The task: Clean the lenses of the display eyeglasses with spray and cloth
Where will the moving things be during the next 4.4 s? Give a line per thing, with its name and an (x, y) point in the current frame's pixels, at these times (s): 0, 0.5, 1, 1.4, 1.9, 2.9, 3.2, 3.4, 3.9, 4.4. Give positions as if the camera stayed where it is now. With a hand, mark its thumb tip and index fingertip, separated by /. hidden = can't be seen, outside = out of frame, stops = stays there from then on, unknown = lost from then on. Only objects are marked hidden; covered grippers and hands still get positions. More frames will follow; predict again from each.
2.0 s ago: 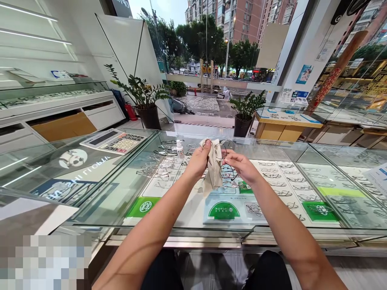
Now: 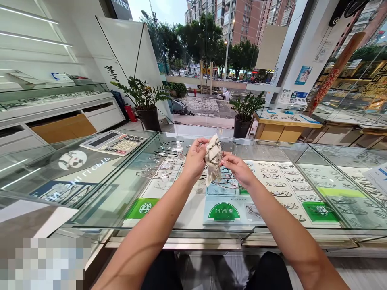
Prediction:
beige cleaning cloth: (213, 156) (215, 162) (215, 164) stops
left hand: (212, 143)/(206, 142) (223, 151)/(218, 146) (226, 159)/(222, 154) (223, 154)/(221, 157) (225, 157)/(222, 156) (226, 157)/(219, 155) (224, 153)/(219, 155) (227, 159)/(222, 157) (225, 157)/(220, 156) (223, 154)/(222, 154)

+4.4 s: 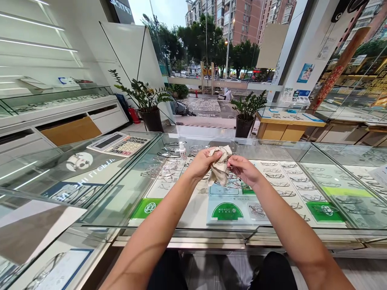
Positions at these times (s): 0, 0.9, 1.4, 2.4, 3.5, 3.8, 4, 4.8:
beige cleaning cloth: (220, 165) (230, 168) (231, 168) (230, 171) stops
black round-rimmed eyeglasses: (224, 159) (236, 158) (235, 157) stops
left hand: (226, 154)/(224, 154) (235, 161)/(234, 166) (239, 169)/(237, 163) (239, 168)/(236, 162) (237, 166)/(235, 166) stops
right hand: (228, 161)/(228, 165) (238, 149)/(237, 154) (236, 151)/(235, 156) (234, 153)/(232, 157) stops

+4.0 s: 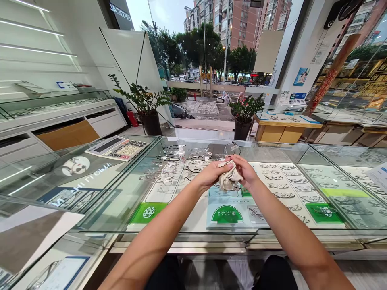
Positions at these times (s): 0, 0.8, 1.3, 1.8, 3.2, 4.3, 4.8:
beige cleaning cloth: (230, 175) (229, 175) (230, 174) (230, 175) (218, 187) (230, 211) (230, 211)
black round-rimmed eyeglasses: (232, 159) (233, 158) (232, 158) (233, 159) (252, 143) (237, 132) (234, 105)
left hand: (234, 165)/(232, 170) (235, 166)/(232, 170) (235, 168)/(234, 166) (233, 164)/(234, 169) (228, 162)/(233, 166) (235, 147)/(228, 117) (233, 114)/(212, 83)
right hand: (230, 157)/(229, 160) (230, 156)/(230, 160) (232, 155)/(231, 158) (231, 157)/(231, 159) (257, 142)/(255, 144) (243, 138)/(244, 144) (258, 112)/(258, 100)

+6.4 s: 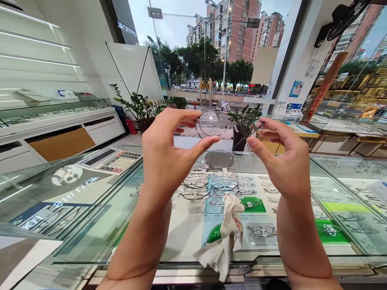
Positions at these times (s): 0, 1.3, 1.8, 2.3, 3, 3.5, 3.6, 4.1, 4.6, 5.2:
right hand: (248, 140)/(259, 120) (251, 139)/(261, 119) (252, 139)/(263, 116) (251, 139)/(262, 121) (252, 140)/(261, 121) (252, 140)/(261, 122) (251, 140)/(260, 122) (249, 141)/(258, 121) (249, 141)/(258, 123) (256, 138)/(263, 121)

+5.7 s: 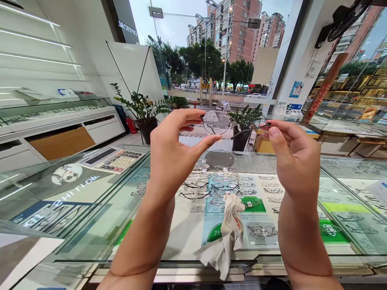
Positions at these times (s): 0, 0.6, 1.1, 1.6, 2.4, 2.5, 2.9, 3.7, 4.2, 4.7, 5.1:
black round-rimmed eyeglasses: (235, 125) (241, 126) (240, 125) (235, 125) (265, 117) (264, 115) (257, 115) (138, 206) (138, 206) (145, 206) (145, 206)
left hand: (222, 139)/(208, 115) (227, 139)/(214, 118) (227, 137)/(213, 118) (222, 130)/(207, 112) (230, 126)/(234, 136) (231, 128)/(235, 138) (228, 152)/(231, 157) (110, 203)/(114, 210) (110, 200)/(109, 215) (130, 206)/(121, 210) (132, 207)/(119, 214)
right hand: (271, 131)/(266, 124) (280, 124)/(271, 124) (277, 124)/(271, 127) (273, 126)/(268, 131) (252, 140)/(250, 134) (253, 140)/(250, 135) (249, 141)/(246, 136) (145, 213)/(150, 211) (139, 210)/(142, 211) (150, 193)/(154, 191) (152, 190)/(153, 191)

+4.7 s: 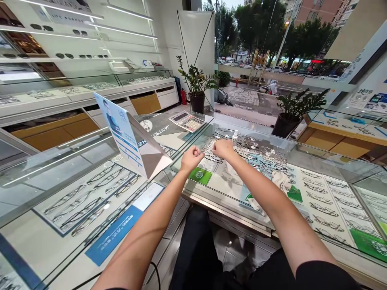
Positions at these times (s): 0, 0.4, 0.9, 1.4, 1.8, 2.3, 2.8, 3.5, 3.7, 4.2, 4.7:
thin light metal eyeglasses with tag: hidden (215, 140) (268, 140) (283, 143) (277, 144) (278, 145) (277, 145) (275, 145) (282, 145) (289, 149) (285, 148)
left hand: (203, 154)/(199, 154) (206, 154)/(199, 156) (247, 148)/(237, 153) (272, 142)/(270, 146) (279, 147)/(274, 148) (280, 149)/(274, 149) (275, 146)/(270, 148) (263, 135)/(261, 136) (263, 135)/(260, 128) (280, 160)/(284, 156) (277, 152)/(276, 152)
right hand: (215, 150)/(216, 150) (217, 148)/(216, 149) (272, 144)/(270, 146) (290, 147)/(285, 146) (283, 151)/(276, 147) (281, 148)/(279, 149) (284, 149)/(281, 152) (283, 152)/(281, 156) (288, 150)/(285, 153) (298, 147)/(295, 150) (301, 147)/(298, 149)

